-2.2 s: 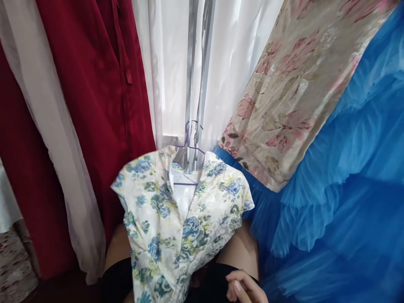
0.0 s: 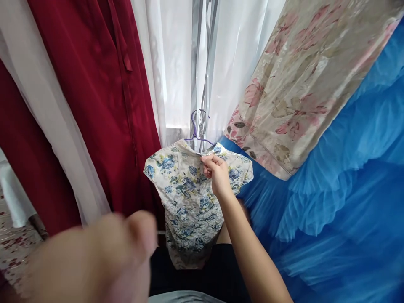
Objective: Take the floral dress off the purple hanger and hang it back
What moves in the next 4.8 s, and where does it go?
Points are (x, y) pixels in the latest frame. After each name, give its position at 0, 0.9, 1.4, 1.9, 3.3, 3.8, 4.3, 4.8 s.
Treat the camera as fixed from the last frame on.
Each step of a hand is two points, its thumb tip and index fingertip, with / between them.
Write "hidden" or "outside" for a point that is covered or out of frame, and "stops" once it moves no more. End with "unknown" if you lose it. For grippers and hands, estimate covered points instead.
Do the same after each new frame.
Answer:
white dress with blue flowers: (194, 200) (194, 194) (193, 200) (194, 201) (203, 207) (199, 245) (214, 203) (196, 199)
right hand: (203, 158)/(204, 162) (197, 159)/(197, 161) (194, 161)/(198, 167) (201, 159)/(206, 167) (223, 197)/(220, 203) (207, 222)/(206, 224) (236, 149)/(237, 150) (220, 154)/(213, 149)

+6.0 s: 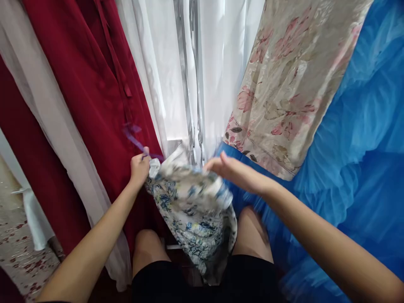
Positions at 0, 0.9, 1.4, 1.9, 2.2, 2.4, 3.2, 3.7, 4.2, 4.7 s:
white dress with blue flowers: (196, 210) (197, 202) (198, 213) (200, 211) (206, 207) (211, 206) (203, 204) (201, 196) (229, 210) (212, 250)
purple wire hanger: (142, 147) (217, 146) (203, 159) stops
left hand: (150, 149)/(149, 164) (153, 175)/(168, 174) (181, 219)/(175, 209) (186, 230)/(181, 220) (197, 230)/(190, 223) (212, 228)/(213, 227) (201, 181)/(203, 169) (147, 157)/(148, 160) (198, 201)/(199, 201) (209, 205)/(213, 209)
right hand: (218, 153)/(209, 169) (242, 172)/(246, 154) (241, 181)/(240, 156) (212, 217)/(209, 229) (216, 221)/(214, 232) (213, 224)/(211, 235) (215, 166)/(212, 173) (202, 185)/(202, 193) (253, 207)/(250, 209) (211, 229)/(202, 226)

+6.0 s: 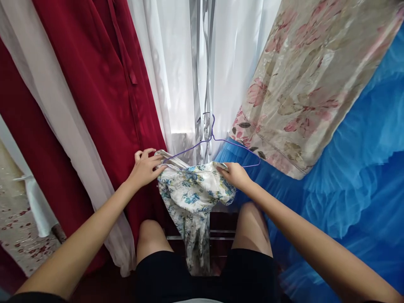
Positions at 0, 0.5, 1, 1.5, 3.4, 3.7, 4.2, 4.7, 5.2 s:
white dress with blue flowers: (194, 200) (204, 199) (220, 199) (208, 205) (194, 203) (195, 202) (203, 197) (201, 198) (198, 197)
purple wire hanger: (211, 150) (213, 148) (210, 145) (210, 145) (204, 152) stops
left hand: (167, 167)/(166, 168) (185, 153)/(183, 151) (171, 157)/(172, 157) (161, 166)/(159, 163) (157, 207)/(176, 195) (177, 206)/(172, 201) (213, 217)/(211, 219) (207, 209)/(204, 210) (181, 142)/(182, 145)
right hand: (219, 168)/(223, 174) (241, 173)/(243, 150) (254, 160)/(249, 164) (260, 155)/(248, 167) (207, 207)/(210, 217) (213, 211)/(213, 224) (208, 208)/(210, 221) (204, 153)/(200, 161) (202, 169)/(201, 179)

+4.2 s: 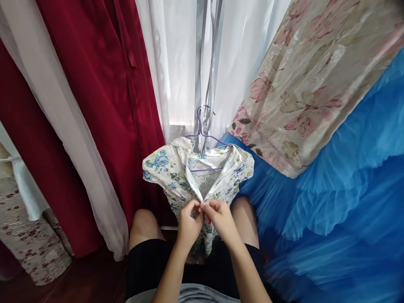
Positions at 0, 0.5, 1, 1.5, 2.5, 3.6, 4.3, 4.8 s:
white dress with blue flowers: (197, 189) (196, 190) (193, 189) (200, 196) (233, 229) (203, 190) (196, 192) (202, 190)
purple wire hanger: (201, 146) (201, 146) (201, 146) (201, 146) (201, 146) (201, 146) (196, 138) (191, 127)
left hand: (206, 210)/(204, 212) (200, 201)/(197, 202) (178, 132)/(180, 135) unknown
right hand: (201, 201)/(203, 213) (202, 145)/(197, 153) (198, 162)/(196, 172) (210, 194)/(205, 200) (248, 208)/(246, 204) (228, 151)/(224, 150) (242, 156)/(248, 163) (250, 126)/(244, 139)

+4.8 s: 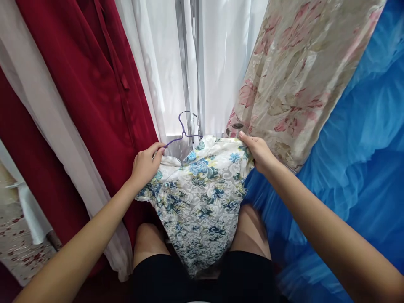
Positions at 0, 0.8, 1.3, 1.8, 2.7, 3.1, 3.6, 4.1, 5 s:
white dress with blue flowers: (199, 200) (120, 254) (151, 256) (195, 199) (197, 210) (198, 205) (200, 194) (191, 182) (209, 187)
purple wire hanger: (184, 139) (138, 195) (172, 205) (213, 142) (201, 148) stops
left hand: (163, 150)/(165, 150) (177, 171)/(178, 170) (208, 178)/(201, 173) (153, 181)/(170, 182) (183, 228)/(178, 214) (185, 230)/(167, 224) (211, 226)/(211, 231) (205, 208)/(205, 207) (149, 174)/(150, 184)
right hand: (238, 134)/(235, 146) (201, 203)/(192, 167) (220, 211)/(210, 180) (236, 168)/(237, 142) (210, 217)/(211, 224) (212, 215)/(212, 224) (210, 198)/(209, 205) (208, 164)/(207, 167) (210, 200)/(211, 205)

